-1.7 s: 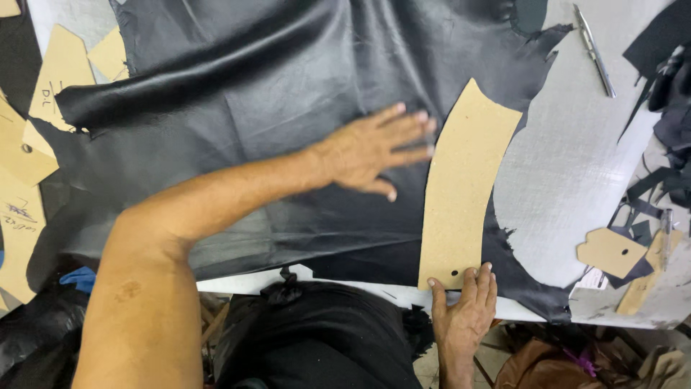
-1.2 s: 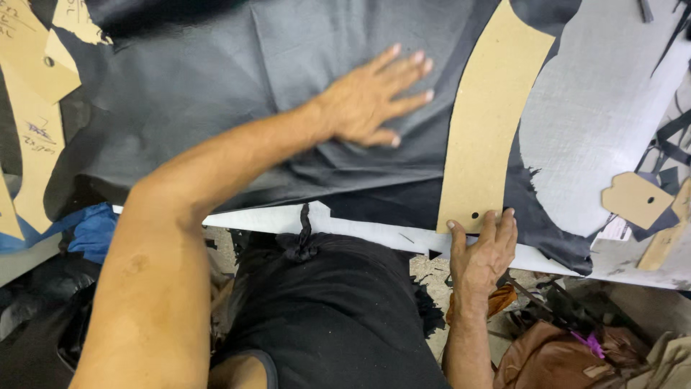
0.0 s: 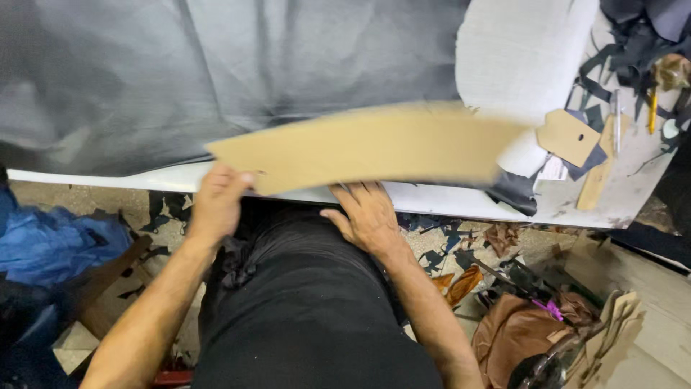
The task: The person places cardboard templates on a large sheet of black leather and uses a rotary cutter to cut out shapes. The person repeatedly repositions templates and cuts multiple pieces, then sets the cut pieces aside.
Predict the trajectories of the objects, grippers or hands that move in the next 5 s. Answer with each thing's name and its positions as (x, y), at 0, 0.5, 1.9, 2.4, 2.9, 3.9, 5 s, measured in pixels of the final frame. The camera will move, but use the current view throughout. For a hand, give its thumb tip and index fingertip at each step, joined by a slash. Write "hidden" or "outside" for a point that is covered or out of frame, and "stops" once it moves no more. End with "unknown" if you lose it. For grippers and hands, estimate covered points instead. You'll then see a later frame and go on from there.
curved cardboard template: (373, 146) (78, 118) (375, 132) (372, 131) (211, 102) (376, 142) (365, 137)
left hand: (252, 172)/(259, 164) (133, 198)/(121, 170) (270, 177)/(270, 163) (274, 171)/(275, 157) (266, 150)/(233, 120) (267, 159)/(254, 140) (254, 150)/(249, 135)
right hand: (325, 215)/(334, 187) (500, 87)/(539, 55) (441, 176)/(445, 163) (448, 181)/(448, 168) (368, 222)/(365, 206) (452, 159)/(471, 131) (442, 170)/(449, 154)

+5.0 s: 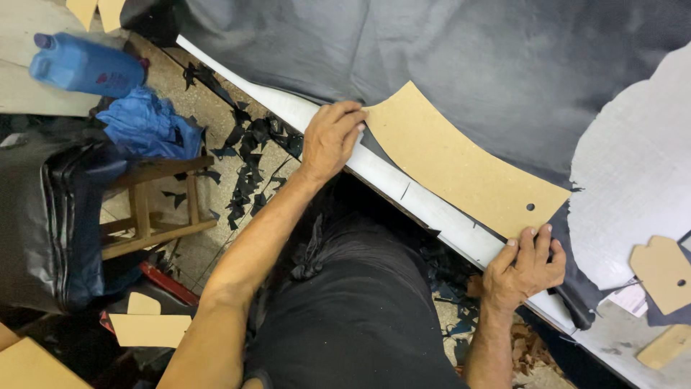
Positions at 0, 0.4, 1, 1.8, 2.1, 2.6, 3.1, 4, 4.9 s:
silver cutting knife: hidden hidden hidden hidden outside outside (421, 101) (448, 62) (488, 158)
left hand: (361, 127)/(365, 112) (360, 125)/(364, 115) (378, 142)/(375, 113) (409, 175)/(409, 116) (424, 182)/(410, 117) (438, 191)/(414, 117) (450, 190)/(432, 126) (452, 196)/(439, 135) (446, 196)/(422, 123)
right hand: (513, 242)/(529, 231) (512, 243)/(527, 233) (510, 244)/(526, 229) (501, 244)/(518, 231) (502, 245)/(519, 232) outside (442, 114)/(426, 101) (459, 96)/(423, 82) (490, 180)/(486, 155)

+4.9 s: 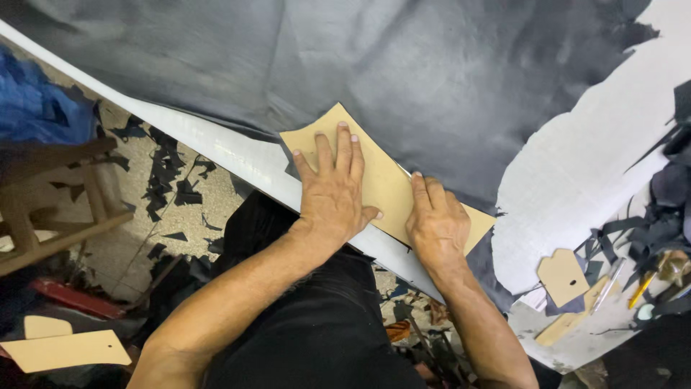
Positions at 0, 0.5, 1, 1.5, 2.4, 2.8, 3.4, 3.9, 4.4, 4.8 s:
curved cardboard template: (380, 186) (370, 183) (355, 165) (353, 167) (407, 199) (392, 190) (368, 173) (394, 182) outside outside
silver cutting knife: (419, 182) (513, 241) (487, 230) (427, 306) (301, 167) (314, 183) (469, 281) (464, 248) (461, 244) (559, 236)
curved black leather piece: hidden hidden hidden hidden hidden hidden hidden (389, 194) (389, 194) (427, 212)
left hand: (378, 214)/(352, 136) (372, 210)/(352, 141) (436, 242)/(474, 214) (438, 244)/(474, 216) (355, 155)/(375, 165) (332, 143)/(366, 164) (304, 137)/(358, 156) (328, 164)/(340, 145) outside (366, 205)/(433, 162)
right hand: (421, 199)/(417, 174) (516, 250)/(519, 240) (475, 236)/(483, 225) (419, 302)/(429, 293) (296, 176)/(301, 154) (313, 201)/(317, 174) (479, 293)/(470, 273) (451, 239)/(459, 246) (447, 244)/(455, 255) (531, 212)/(568, 199)

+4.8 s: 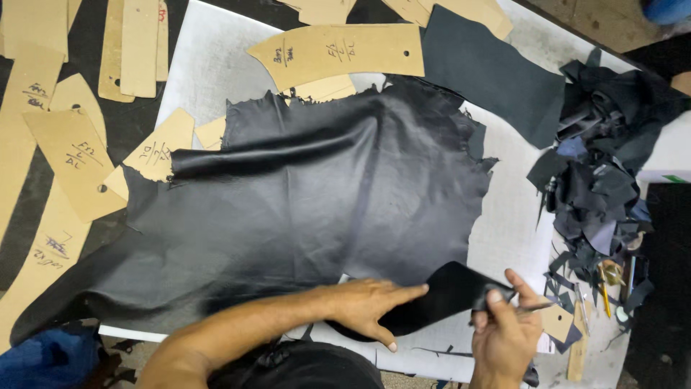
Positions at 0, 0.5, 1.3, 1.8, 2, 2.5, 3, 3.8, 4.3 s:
silver cutting knife: (516, 309) (449, 82) outside (541, 381) (533, 365) (456, 297) outside (569, 360) hidden
curved black leather piece: (426, 303) (357, 104) hidden hidden hidden hidden hidden hidden hidden
jagged black leather offcut: (512, 359) (512, 359) (512, 359) (523, 369) (481, 352) (402, 316) outside (422, 331) (434, 348)
left hand: (388, 337)/(417, 284) (289, 79)/(281, 63) (422, 329)/(427, 320) (474, 348)/(468, 340) (425, 332)/(412, 325) (346, 304)/(337, 292) outside/(387, 385) (342, 306)/(337, 281) (329, 315)/(327, 297)
right hand: (493, 296)/(508, 277) (439, 63)/(441, 61) outside (525, 368)/(538, 364) (518, 356)/(528, 348) (445, 299)/(451, 291) outside (558, 360)/(573, 360) outside

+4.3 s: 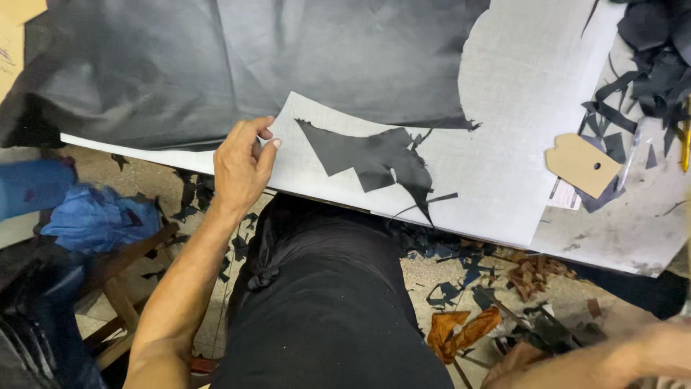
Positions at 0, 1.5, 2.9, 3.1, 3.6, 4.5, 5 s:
silver cutting knife: hidden (431, 154) (339, 170) (340, 167) (436, 187) (322, 160) (383, 168)
small rectangular cardboard template: hidden (367, 160) (382, 163) (379, 162) (372, 159) (271, 77) (271, 77)
jagged black leather offcut: (373, 159) (373, 159) (373, 159) (373, 159) (373, 159) (337, 155) (339, 154)
left hand: (277, 146)/(272, 124) (368, 218)/(364, 167) (361, 165)/(383, 156) (353, 162)/(380, 153) (341, 157)/(378, 152) (326, 137)/(327, 131) (326, 151)/(326, 141)
right hand: (688, 292)/(681, 309) (453, 170)/(437, 152) (362, 184)/(348, 167) (357, 189)/(344, 169) (460, 202)/(447, 191) (334, 175)/(340, 165) (403, 182)/(398, 172)

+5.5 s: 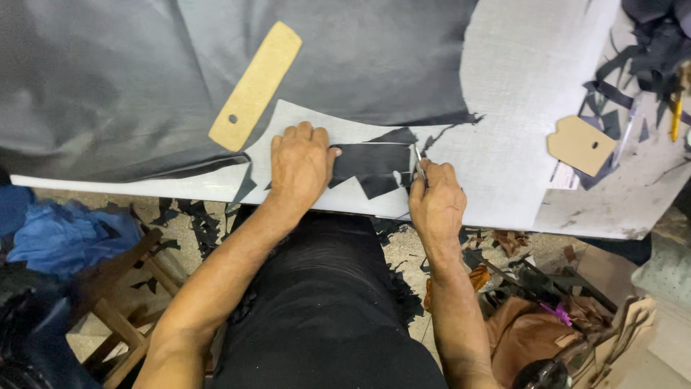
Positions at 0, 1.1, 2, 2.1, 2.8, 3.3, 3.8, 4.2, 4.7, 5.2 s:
large black leather sheet: (211, 70) (211, 70) (278, 17) (293, 21) (271, 51) (262, 109) (258, 90) (264, 100) (287, 108) (266, 115)
silver cutting knife: (420, 168) (482, 142) hidden hidden (601, 124) stops
small rectangular cardboard template: (255, 86) (255, 86) outside outside hidden hidden hidden hidden hidden hidden
small black leather strip: (365, 159) (606, 154) stops
left hand: (338, 152)/(323, 144) (376, 180)/(383, 164) outside outside (38, 155)/(22, 164) (103, 229)/(82, 237) (424, 159)/(425, 96) (359, 122)/(364, 49) outside outside
right hand: (425, 177)/(429, 164) (469, 141)/(478, 140) (483, 111)/(493, 101) (501, 104)/(524, 92) (471, 123)/(476, 132) (436, 189)/(442, 193) (442, 157)/(450, 154) outside outside (416, 156)/(429, 156)

